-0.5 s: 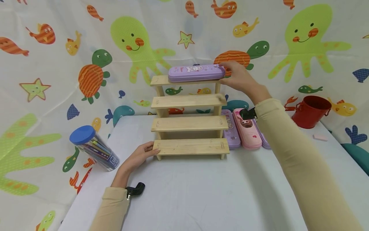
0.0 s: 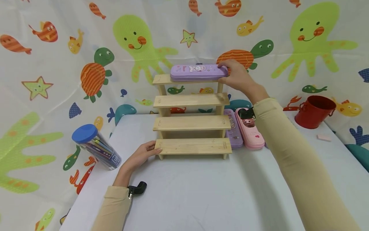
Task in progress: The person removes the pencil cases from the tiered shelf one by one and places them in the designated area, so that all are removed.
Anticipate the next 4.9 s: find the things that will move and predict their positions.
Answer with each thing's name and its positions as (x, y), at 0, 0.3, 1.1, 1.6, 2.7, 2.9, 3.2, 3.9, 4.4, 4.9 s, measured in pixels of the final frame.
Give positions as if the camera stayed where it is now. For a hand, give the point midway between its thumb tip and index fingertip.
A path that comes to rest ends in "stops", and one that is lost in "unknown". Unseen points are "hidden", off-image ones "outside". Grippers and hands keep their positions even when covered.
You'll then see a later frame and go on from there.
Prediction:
purple cartoon pencil case: (199, 72) (197, 73) (194, 77) (200, 81) (220, 82) (224, 81) (231, 82) (249, 82) (260, 88) (269, 99)
right hand: (215, 73) (213, 75) (208, 81) (214, 88) (234, 93) (238, 92) (244, 93) (262, 95) (271, 101) (281, 111)

